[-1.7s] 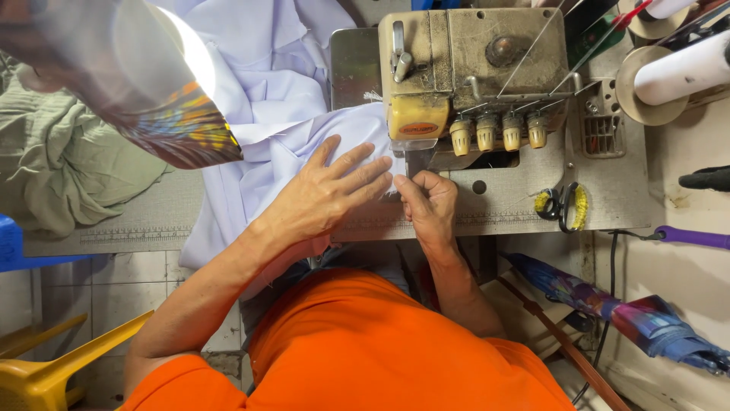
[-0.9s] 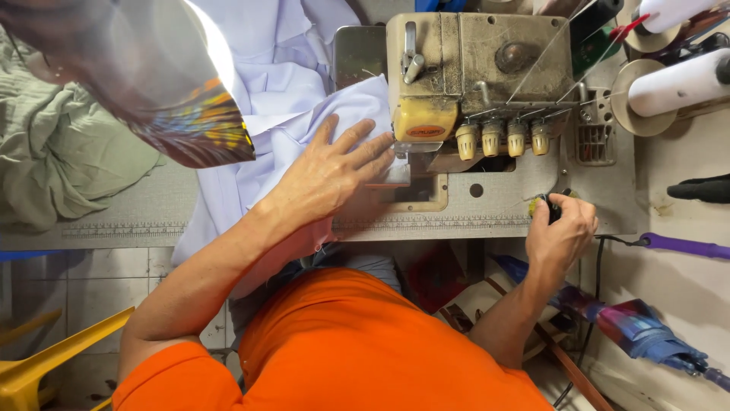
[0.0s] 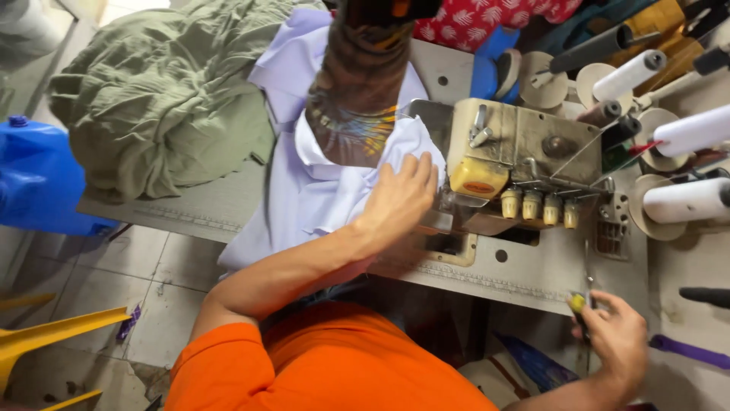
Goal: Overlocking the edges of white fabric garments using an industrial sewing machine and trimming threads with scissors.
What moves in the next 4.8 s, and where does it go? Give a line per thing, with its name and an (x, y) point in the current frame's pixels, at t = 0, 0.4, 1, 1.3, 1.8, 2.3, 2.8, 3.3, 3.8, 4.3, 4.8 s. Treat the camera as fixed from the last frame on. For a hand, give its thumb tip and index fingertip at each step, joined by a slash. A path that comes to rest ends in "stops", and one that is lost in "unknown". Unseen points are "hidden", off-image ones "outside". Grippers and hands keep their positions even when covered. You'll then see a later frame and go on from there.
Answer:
white fabric garment: (314, 183) (318, 193) (345, 210) (359, 209) (358, 201) (339, 205) (327, 213) (328, 217) (346, 206) (314, 203) (317, 214)
scissors with yellow-wrapped handles: (586, 297) (594, 364) (472, 290) (456, 264) (443, 257) (432, 274) (389, 238) (382, 236) (585, 332) (558, 288) (568, 287)
left hand: (417, 185)/(424, 171) (429, 198)/(416, 179) (380, 157)/(387, 158) (376, 151)/(370, 150) (379, 154)/(368, 151) (354, 128)/(349, 133) (334, 138)/(333, 146) (327, 142)/(327, 152) (341, 220)/(329, 213) (364, 263)/(361, 268) (385, 325)/(395, 321)
right hand: (573, 303)/(587, 294) (596, 404)/(583, 351) (473, 326)/(456, 278) (461, 279)/(435, 249) (436, 270)/(431, 239) (427, 305)/(420, 251) (401, 255)/(378, 221) (389, 258)/(375, 218) (579, 353)/(588, 321) (556, 292)/(569, 286) (388, 339)/(371, 303)

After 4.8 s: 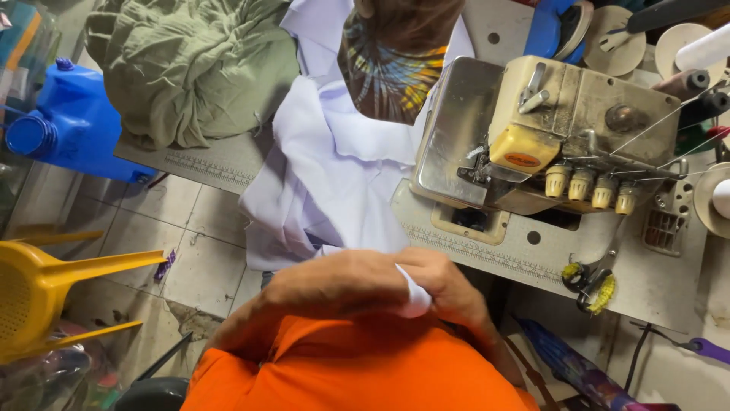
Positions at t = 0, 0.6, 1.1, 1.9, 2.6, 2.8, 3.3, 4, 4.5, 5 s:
white fabric garment: (333, 171) (378, 205) (385, 187) (352, 187) (331, 195) (353, 189) (363, 211) (366, 208) (350, 229) (352, 192)
left hand: (393, 291)/(405, 288) (388, 167)/(390, 155) (288, 62)/(320, 31) (319, 118)/(323, 114) (338, 295)/(354, 277) (390, 280)/(412, 261) (441, 168)/(437, 157) (440, 175)/(440, 162) (434, 188)/(439, 183) (461, 175)/(461, 169)
right hand: (396, 305)/(383, 268) (474, 315)/(473, 308) (440, 280)/(438, 265) (396, 166)/(397, 165) (443, 94)/(437, 92) (448, 115)/(448, 111) (454, 203)/(472, 185) (446, 212)/(441, 217) (437, 244)/(432, 256) (469, 243)/(461, 249)

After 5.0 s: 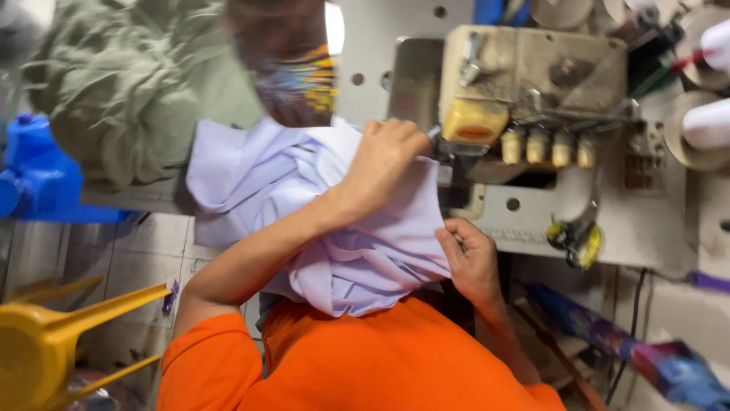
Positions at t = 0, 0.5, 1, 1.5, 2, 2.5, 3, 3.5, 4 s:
white fabric garment: (319, 200) (322, 206) (328, 200) (330, 199) (327, 201) (324, 195) (319, 184) (325, 181) (314, 170)
left hand: (424, 163)/(421, 157) (416, 190)/(429, 183) (416, 193)/(434, 175) (416, 188)/(438, 169) (414, 184)/(436, 164) (418, 199)/(435, 185) (417, 180)/(432, 170) (416, 190)/(431, 181) (415, 159)/(428, 155)
right hand: (443, 229)/(437, 236) (454, 223)/(449, 235) (462, 213)/(454, 226) (462, 211)/(453, 225) (459, 209)/(450, 223) (446, 211)/(444, 220) (441, 202)/(440, 211) (440, 202)/(439, 215) (433, 201)/(430, 214)

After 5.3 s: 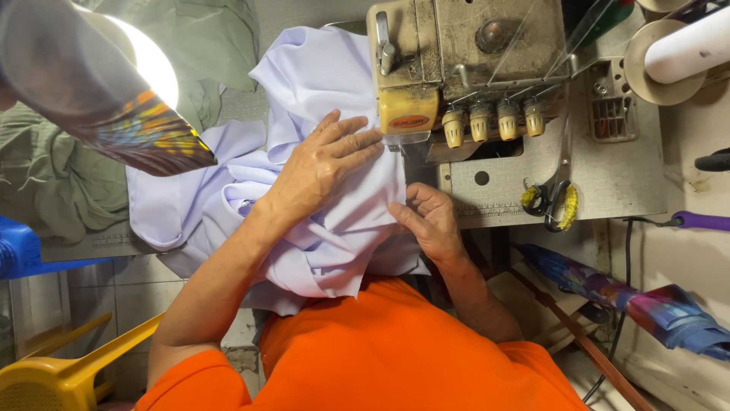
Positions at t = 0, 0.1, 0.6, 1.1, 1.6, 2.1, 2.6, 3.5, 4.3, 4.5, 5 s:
left hand: (364, 155)/(380, 149) (363, 150)/(379, 145) (376, 175)/(380, 177) (363, 169)/(379, 164) (363, 145)/(377, 138) (359, 121)/(375, 114) (352, 138)/(364, 128) (372, 175)/(378, 166) (377, 189)/(381, 181) (370, 180)/(383, 175) (367, 171)/(367, 162)
right hand: (388, 205)/(400, 209) (389, 205)/(401, 207) (382, 208)/(394, 208) (376, 210)/(386, 216) (375, 201)/(386, 202) (373, 200)/(384, 199) (384, 193)/(386, 195) (376, 209)/(381, 208) (371, 212)/(375, 210) (377, 211)/(384, 215) (384, 200)/(391, 201)

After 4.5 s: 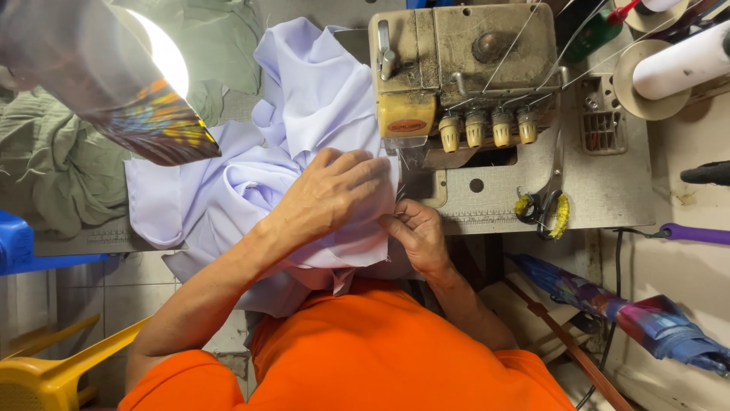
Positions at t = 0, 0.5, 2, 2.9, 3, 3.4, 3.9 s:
white fabric garment: (276, 177) (262, 183) (269, 196) (261, 201) (255, 204) (256, 197) (258, 183)
left hand: (370, 184)/(382, 180) (367, 176)/(368, 168) (381, 184)/(381, 180) (364, 176)/(366, 171) (354, 175)/(354, 167) (342, 159)/(335, 161) (327, 92)/(314, 80)
right hand: (375, 216)/(382, 220) (382, 206)/(389, 207) (395, 191)/(391, 197) (384, 212)/(385, 183) (380, 218)/(379, 175) (381, 211)/(370, 177) (404, 204)/(402, 191)

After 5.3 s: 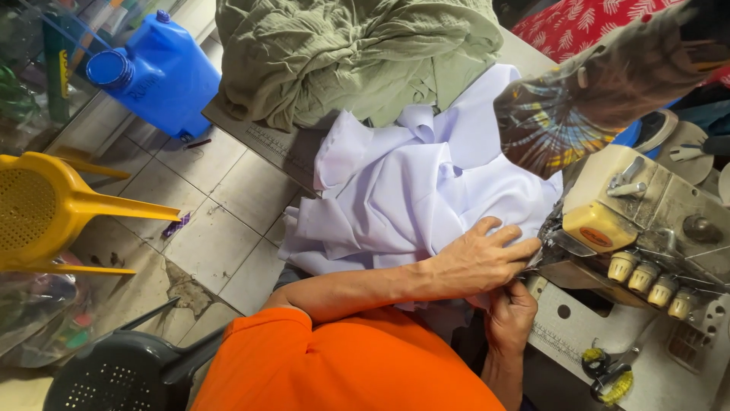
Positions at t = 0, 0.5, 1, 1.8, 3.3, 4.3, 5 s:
right hand: (489, 282)/(487, 280) (488, 280)/(488, 277) (490, 278)/(487, 280) (492, 277)/(488, 279) (493, 276)/(489, 278) (498, 276)/(492, 297) (501, 275)/(493, 293)

